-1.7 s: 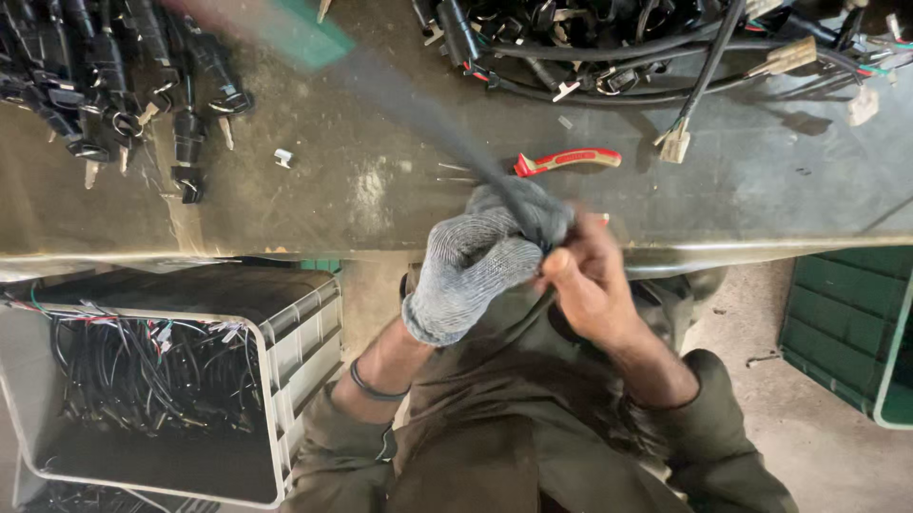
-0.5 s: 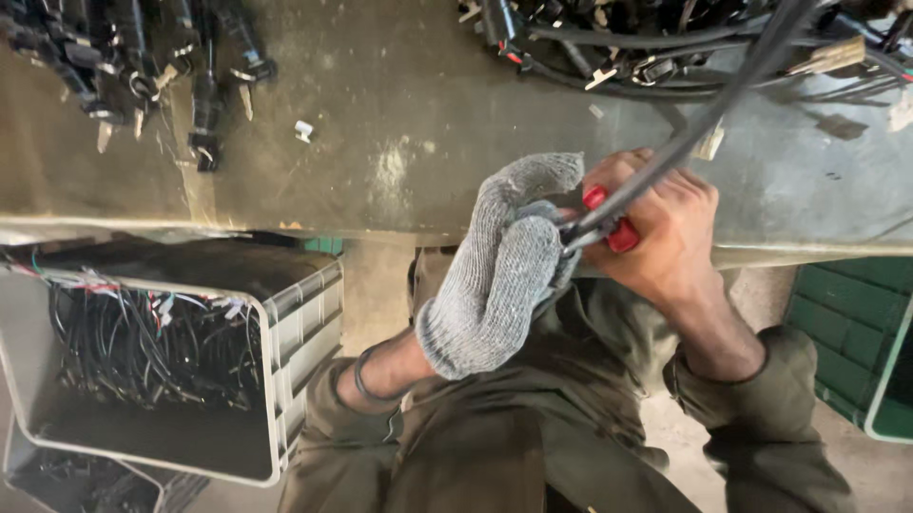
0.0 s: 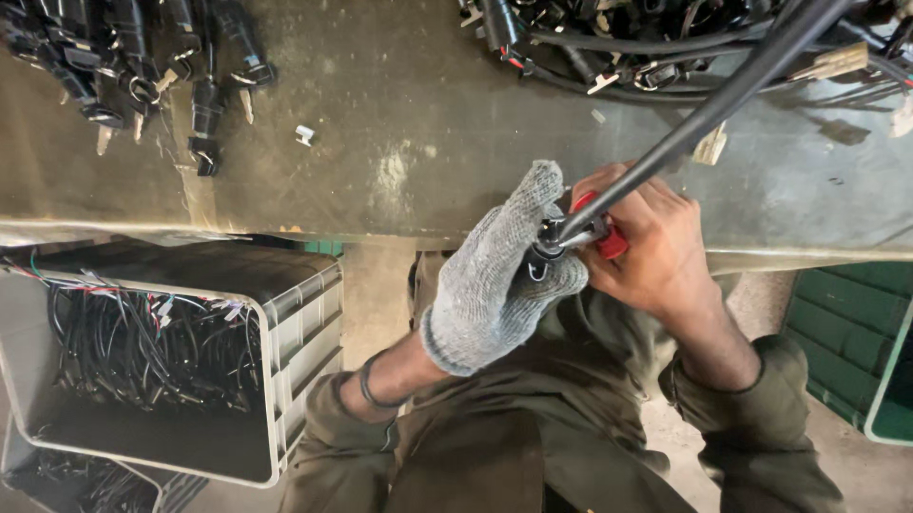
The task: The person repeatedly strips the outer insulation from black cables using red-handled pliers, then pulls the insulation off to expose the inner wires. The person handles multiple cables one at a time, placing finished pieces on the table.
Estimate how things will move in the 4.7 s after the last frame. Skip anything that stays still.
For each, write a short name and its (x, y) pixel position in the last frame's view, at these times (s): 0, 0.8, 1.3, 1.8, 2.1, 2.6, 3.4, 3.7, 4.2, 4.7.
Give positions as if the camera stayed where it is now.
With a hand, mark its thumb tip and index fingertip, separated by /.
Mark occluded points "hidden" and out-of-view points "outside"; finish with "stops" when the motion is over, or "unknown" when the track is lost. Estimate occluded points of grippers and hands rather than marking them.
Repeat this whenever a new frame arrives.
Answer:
red-handled pliers: (599, 228) (606, 242) (625, 249) (623, 249) (619, 250) (601, 245) (610, 231) (636, 239) (620, 228) (626, 235)
black cable with key switch: (699, 125) (716, 148) (726, 158) (735, 156) (742, 159) (729, 146) (722, 131) (745, 178) (721, 124) (760, 165)
left hand: (582, 274)/(544, 176) (576, 269)/(555, 180) (595, 313)/(596, 211) (586, 267)/(573, 189) (576, 254)/(580, 193) (574, 273)/(561, 181) (583, 256)/(562, 154) (599, 302)/(604, 206) (588, 247)/(571, 153) (600, 319)/(612, 221)
right hand: (586, 238)/(585, 203) (598, 244)/(604, 212) (583, 233)/(597, 213) (607, 239)/(627, 231) (607, 251)/(622, 234) (581, 240)/(606, 228) (588, 232)/(610, 211) (584, 231)/(615, 204) (601, 229)/(622, 208) (549, 215)/(596, 205)

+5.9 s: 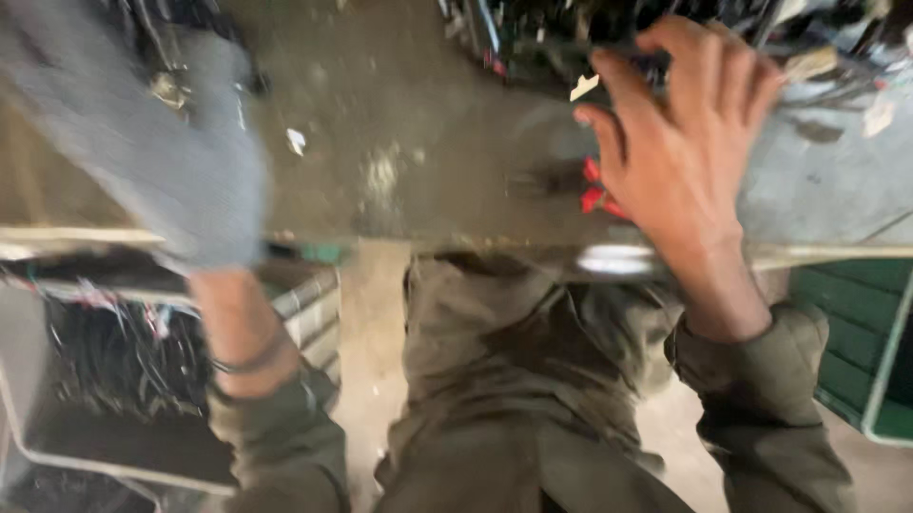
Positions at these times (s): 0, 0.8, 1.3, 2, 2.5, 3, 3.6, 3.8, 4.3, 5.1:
black cable with key switch: hidden (708, 34) (629, 207) (501, 255) (479, 164) (694, 288) (412, 224) (411, 238) (439, 176) (525, 99)
left hand: (246, 41)/outside (544, 139)/outside (561, 254)/(569, 218) (334, 143)/(426, 161) (503, 214)/(543, 191) (604, 320)/(598, 297) (541, 249)/(516, 191) (535, 266)/(520, 203) (565, 256)/(559, 217) (556, 241)/(547, 163)
right hand: (592, 124)/(608, 74) (758, 46)/(775, 32) (644, 219)/(605, 195) (533, 263)/(536, 249) (600, 227)/(591, 218) outside/(880, 210) (583, 242)/(571, 204) (594, 234)/(579, 189) (578, 249)/(579, 205) (587, 230)/(571, 231)

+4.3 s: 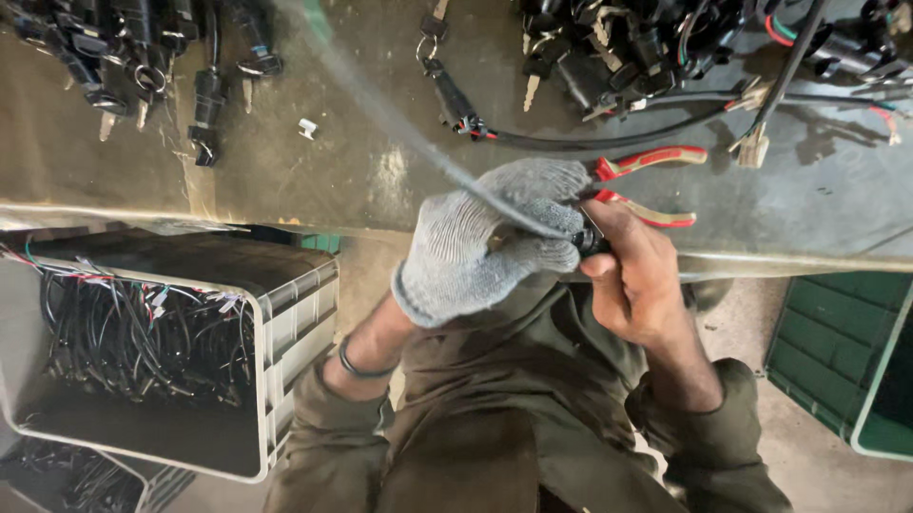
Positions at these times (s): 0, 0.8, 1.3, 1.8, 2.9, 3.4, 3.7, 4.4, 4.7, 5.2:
red-handled pliers: (611, 182) (611, 182) (611, 182) (611, 182) (614, 218) (600, 220) (605, 230) (609, 242) (616, 262) (601, 224)
black cable with key switch: (449, 168) (541, 94) (507, 126) (558, 105) (719, 133) (706, 108) (701, 110) (708, 116) (681, 221) (708, 137)
left hand: (571, 254)/(568, 215) (563, 239)/(558, 159) (572, 285)/(590, 232) (571, 248)/(583, 236) (562, 267)/(566, 229) (568, 288)/(561, 187) (569, 261)/(551, 175) (547, 251)/(568, 189) (581, 311)/(596, 216) (564, 235)/(569, 141)
right hand: (584, 248)/(587, 205) (593, 230)/(577, 230) (574, 255)/(557, 252) (571, 252)/(556, 209) (609, 224)/(606, 180) (577, 225)/(598, 198) (586, 229)/(598, 209) (581, 247)/(614, 223) (564, 241)/(585, 220) (583, 228)/(604, 198)

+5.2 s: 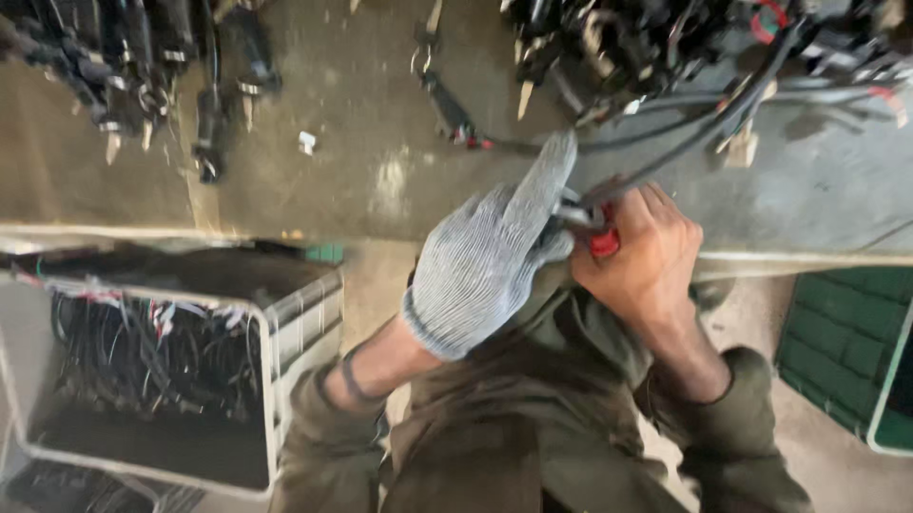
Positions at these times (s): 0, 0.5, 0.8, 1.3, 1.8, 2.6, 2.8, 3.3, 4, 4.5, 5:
red-handled pliers: (599, 227) (658, 177) (675, 176) (772, 174) stops
black cable with key switch: (699, 138) (424, 62) stops
black cable with key switch: (588, 147) (588, 147) (570, 149) (617, 195) (578, 204) (590, 210) (581, 211) (599, 218) (567, 212) (569, 215) (591, 151)
left hand: (563, 240)/(564, 147) (229, 18)/outside (467, 179)/(472, 128) (539, 226)/(542, 171) (542, 236)/(548, 172) (540, 238)/(543, 175) (541, 242)/(549, 179) (544, 250)/(554, 196) (538, 251)/(547, 186) (530, 231)/(555, 185) (512, 226)/(509, 172)
right hand: (583, 231)/(602, 201) (601, 191)/(675, 149) (641, 189)/(713, 158) (609, 201)/(620, 175) (583, 207)/(592, 193) (583, 211)/(561, 211) (578, 213)/(562, 210) (569, 219)/(603, 201) (571, 214)/(590, 205) (561, 201)/(571, 203) (638, 146)/(626, 109)

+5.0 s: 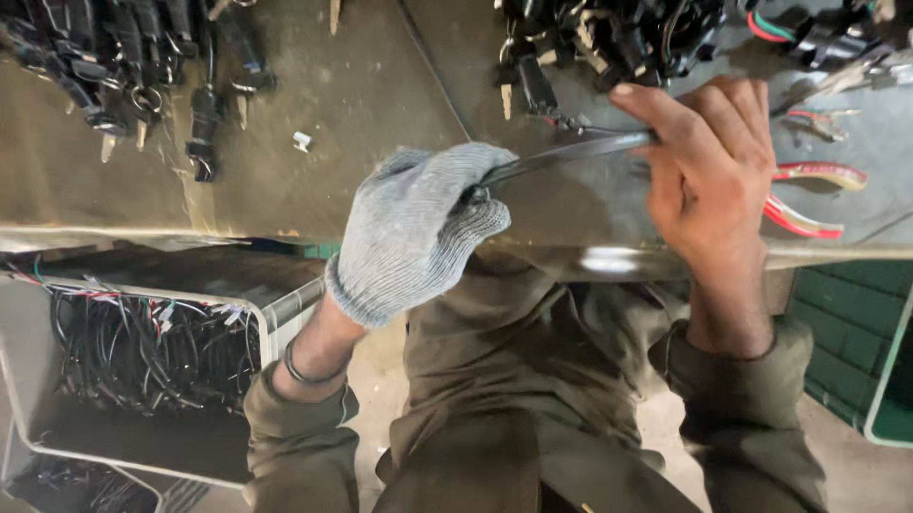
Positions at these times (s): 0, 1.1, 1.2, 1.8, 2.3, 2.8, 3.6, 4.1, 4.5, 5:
black cable with key switch: (585, 148) (435, 163) (445, 146) (512, 116) (458, 167) (461, 236) (449, 253) (444, 222) (451, 236) (453, 209)
left hand: (507, 223)/(504, 170) (509, 221)/(511, 191) (513, 202)/(520, 182) (548, 204)/(568, 197) (551, 225)/(554, 182) (569, 260)/(566, 214) (561, 256)/(553, 219) (533, 252)/(525, 219) (576, 248)/(556, 214) (567, 256)/(567, 201)
right hand: (633, 143)/(620, 106) (551, 244)/(544, 208) (554, 243)/(541, 218) (571, 278)/(547, 262) (603, 268)/(566, 271) (588, 246)/(595, 197) (586, 244)/(584, 204) (594, 225)/(604, 189) (597, 233)/(593, 192) (580, 240)/(594, 199)

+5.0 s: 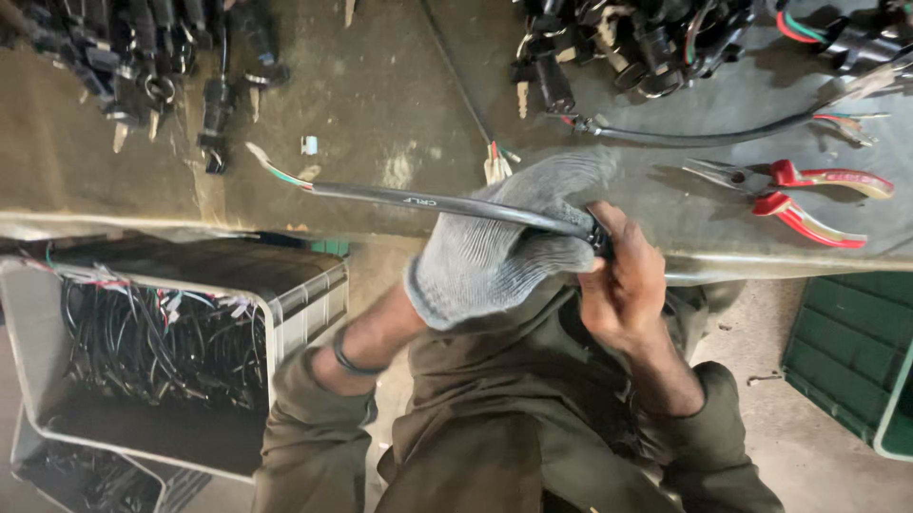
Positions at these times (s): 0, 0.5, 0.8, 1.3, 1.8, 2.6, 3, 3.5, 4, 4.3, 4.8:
red-handled pliers: (773, 187) (773, 187) (773, 187) (773, 187) (787, 224) (611, 242) (596, 245) (604, 255) (613, 266) (598, 220) (599, 184)
black cable with key switch: (464, 207) (439, 244) (462, 333) (495, 99) (611, 67) (695, 144) (715, 134) (745, 147) (753, 170) (699, 104) hidden
left hand: (580, 258)/(581, 202) (569, 302)/(583, 240) (532, 345)/(554, 303) (577, 262)/(588, 199) (552, 216)/(577, 198) (549, 292)/(554, 205) (569, 285)/(559, 201) (547, 275)/(560, 206) (571, 342)/(595, 249) (546, 244)/(537, 150) (285, 114)/(309, 44)
right hand: (592, 242)/(608, 200) (577, 268)/(558, 259) (556, 317)/(537, 306) (590, 270)/(618, 230) (763, 236)/(785, 207) (584, 246)/(603, 213) (579, 244)/(594, 225) (591, 260)/(602, 227) (556, 262)/(579, 236) (574, 225)/(615, 210) (609, 140)/(624, 127)

